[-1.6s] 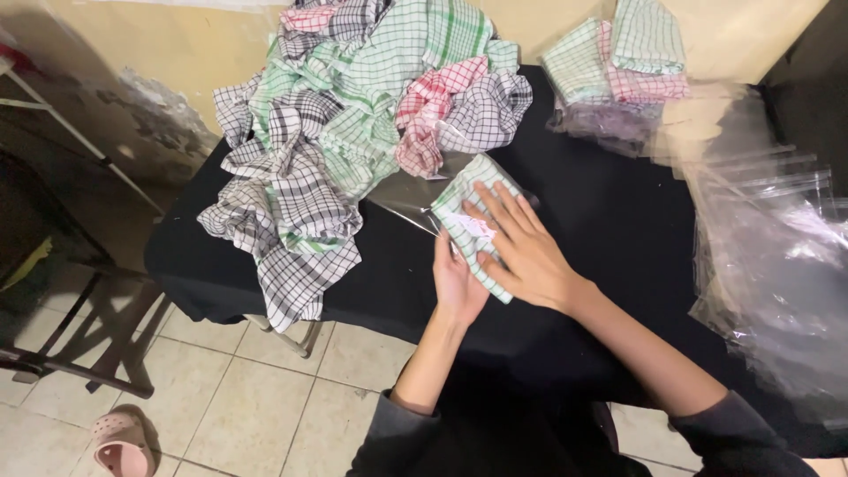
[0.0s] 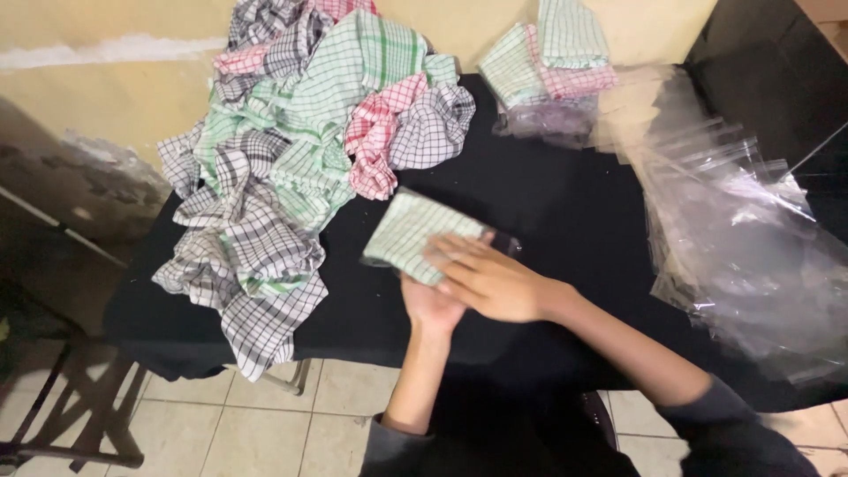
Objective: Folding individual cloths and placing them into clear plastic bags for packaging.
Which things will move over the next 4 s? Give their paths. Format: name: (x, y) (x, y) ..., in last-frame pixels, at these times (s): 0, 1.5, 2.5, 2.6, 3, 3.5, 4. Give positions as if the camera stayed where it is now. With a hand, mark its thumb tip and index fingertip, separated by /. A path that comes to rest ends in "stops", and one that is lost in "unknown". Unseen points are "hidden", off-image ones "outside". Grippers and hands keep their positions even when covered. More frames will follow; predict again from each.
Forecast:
green checked cloth packed in a clear bag: (431, 241) (560, 29) (554, 34) stops
green and white checked cloth: (360, 64) (360, 64) (359, 54) (359, 51) (444, 108) (494, 215) (514, 231)
left hand: (411, 246)/(443, 222) (388, 265)/(374, 244) (388, 263)/(374, 242) (387, 259)/(373, 238) (373, 143)/(326, 92) (442, 266)/(411, 271) (468, 313)/(480, 294)
right hand: (441, 289)/(427, 261) (558, 45)/(565, 23) (313, 90)/(310, 95) (330, 66)/(322, 73) (399, 27)/(396, 31) (631, 213)/(616, 220) (512, 156)/(526, 150)

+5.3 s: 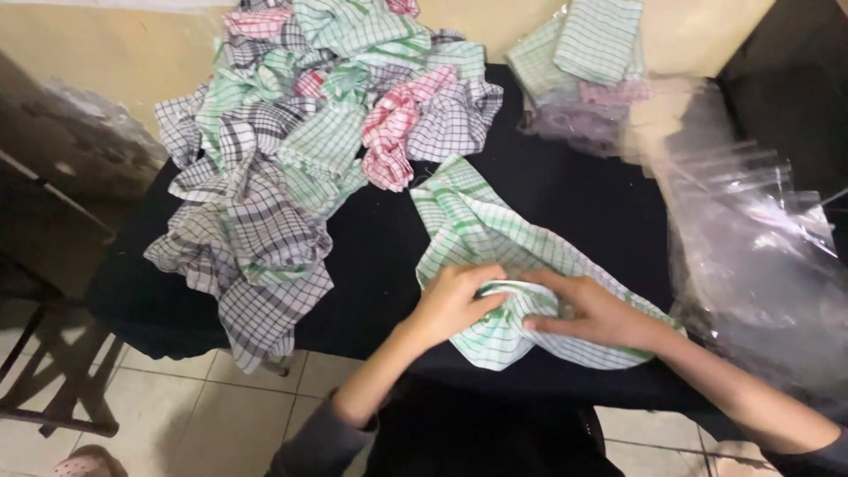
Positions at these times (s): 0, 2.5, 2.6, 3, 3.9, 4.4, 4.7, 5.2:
green and white checked cloth: (517, 272) (516, 22) (538, 106) (506, 207) (508, 228) (499, 217) stops
left hand: (504, 302)/(505, 285) outside (262, 127)/(276, 104) (341, 312)/(365, 289) (345, 227)/(356, 242) (361, 215)/(348, 221) (358, 234)/(338, 224) (359, 269)/(346, 234)

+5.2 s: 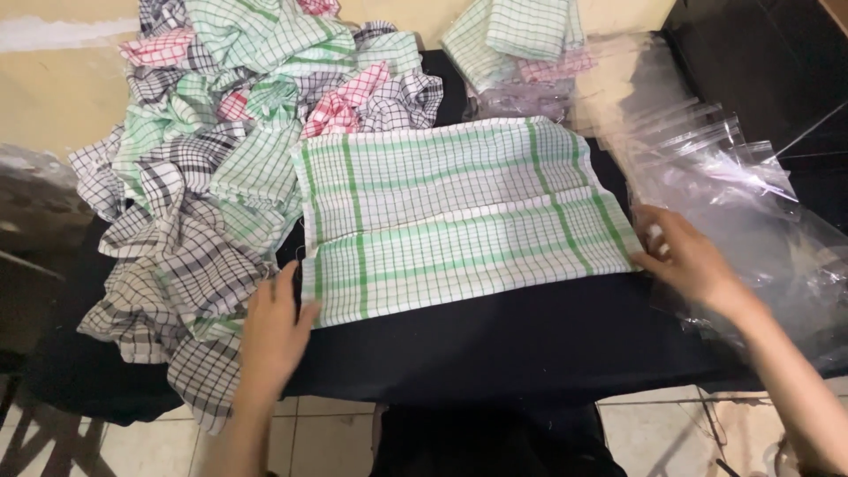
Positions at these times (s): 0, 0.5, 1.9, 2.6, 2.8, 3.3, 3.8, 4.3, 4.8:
green and white checked cloth: (457, 216) (459, 220) (458, 246) (463, 256) (464, 258) (469, 256) (467, 251) (466, 252) (473, 249)
left hand: (319, 299)/(300, 263) (449, 260)/(427, 222) (297, 227)/(302, 224) (318, 308)/(326, 309) (319, 312)/(326, 310) (457, 244)/(447, 209) (389, 251)/(367, 221) (320, 261)/(292, 268) (348, 246)/(334, 247)
right hand: (635, 255)/(634, 210) (503, 254)/(499, 212) (592, 206)/(600, 204) (640, 262)/(614, 249) (640, 268)/(611, 252) (494, 249)/(475, 219) (535, 226)/(542, 193) (572, 210)/(577, 180) (587, 202)/(594, 173)

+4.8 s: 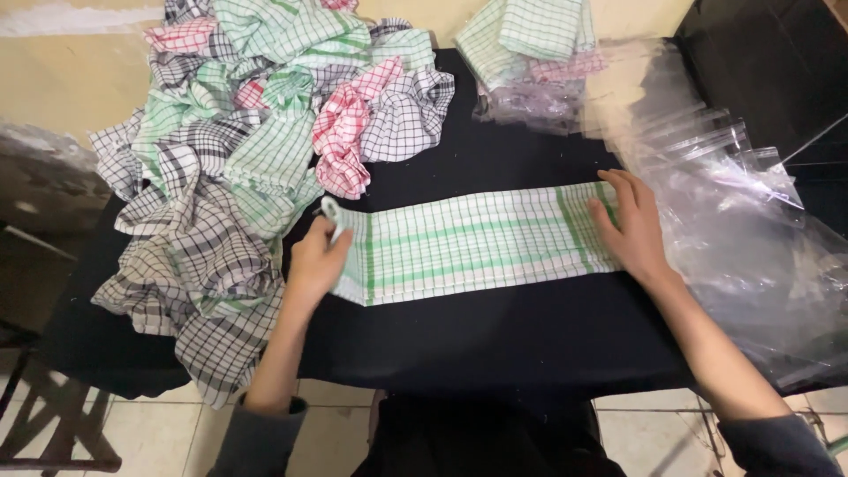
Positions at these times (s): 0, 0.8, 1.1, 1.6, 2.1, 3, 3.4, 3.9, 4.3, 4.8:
green and white checked cloth: (477, 242) (527, 235) (526, 238) (524, 235) (535, 227) (551, 236) (550, 235) (554, 230) (523, 229) (534, 244)
left hand: (354, 233)/(340, 234) (520, 211)/(504, 211) (510, 229)/(505, 215) (485, 284)/(464, 214) (483, 283)/(481, 213) (496, 287)/(502, 230) (476, 225)/(479, 192) (473, 195)/(470, 192) (437, 215)/(457, 206) (485, 224)/(488, 219)
right hand: (592, 201)/(600, 172) (551, 205)/(540, 200) (509, 205)/(513, 191) (507, 225)/(510, 183) (586, 204)/(569, 170) (610, 217)/(599, 185) (568, 235)/(568, 205) (476, 284)/(476, 248) (491, 290)/(468, 257) (592, 237)/(577, 208)

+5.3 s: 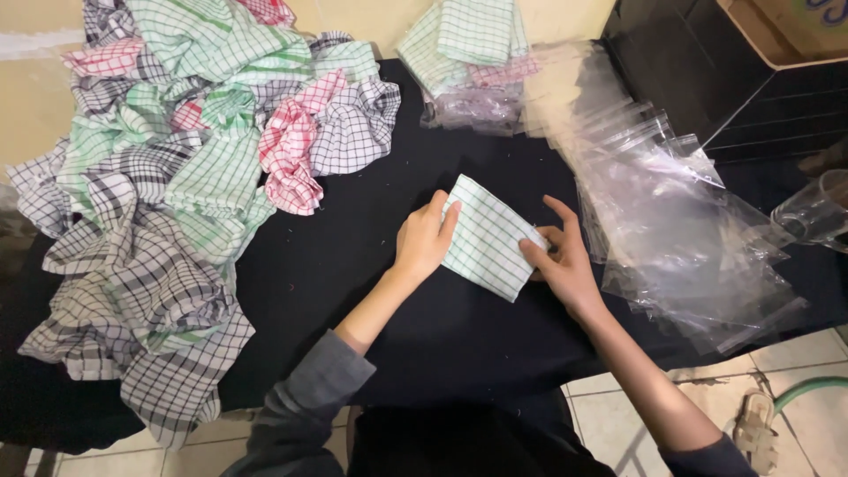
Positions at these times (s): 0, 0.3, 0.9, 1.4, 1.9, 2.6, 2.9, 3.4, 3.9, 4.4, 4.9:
clear plastic bag: hidden hidden hidden (684, 242) (681, 224) (466, 236) (438, 144) (379, 106) (363, 102) (386, 149) (385, 152)
left hand: (460, 207)/(449, 210) (454, 210)/(440, 212) (475, 240)/(470, 204) (419, 195)/(419, 187) (416, 194)/(426, 188) (417, 194)/(454, 225) (414, 157)/(424, 152) (366, 88)/(375, 87) (346, 96)/(356, 86) (359, 155)/(366, 143) (358, 159)/(365, 146)
right hand: (524, 242)/(549, 199) (526, 236)/(532, 201) (480, 280)/(494, 233) (632, 204)/(658, 175) (652, 202)/(655, 184) (491, 233)/(463, 227) (400, 277)/(372, 231) outside (323, 398)/(318, 368) (481, 229)/(501, 193) (494, 229)/(485, 209)

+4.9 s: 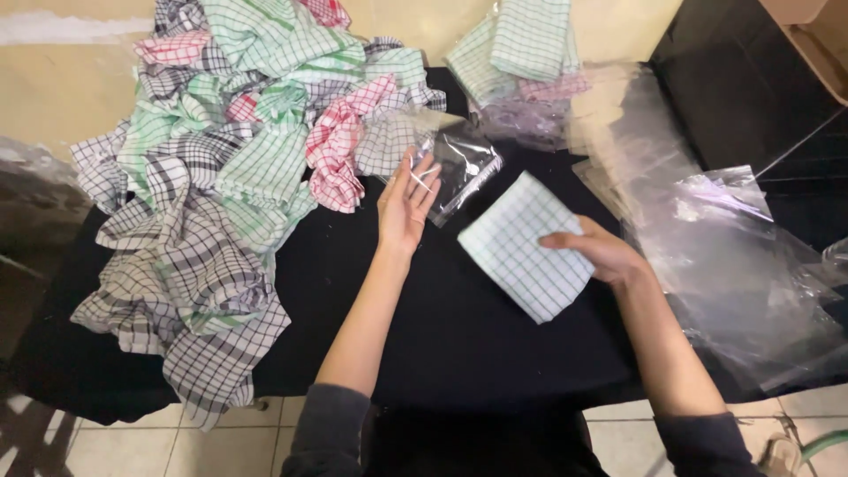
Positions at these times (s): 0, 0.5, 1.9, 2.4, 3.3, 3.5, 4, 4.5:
green and white checked cloth: (527, 246) (508, 221) (506, 243) (518, 243) (491, 233) (484, 231) (482, 217) (512, 197)
clear plastic bag: (435, 156) (436, 141) (491, 174) (505, 187) (465, 171) (461, 169) (447, 159) (485, 135)
left hand: (406, 160)/(412, 148) (421, 163)/(425, 147) (496, 202)/(490, 162) (524, 215)/(511, 201) (440, 173)/(483, 173) (431, 181)/(474, 169) (432, 172)/(470, 157) (483, 187)/(514, 191)
right hand: (536, 241)/(527, 221) (520, 218)/(520, 198) (525, 212)/(525, 193) (558, 195)/(592, 193) (508, 219)/(527, 193) (502, 231)/(507, 207) (459, 285)/(462, 222) (487, 252)/(494, 195)

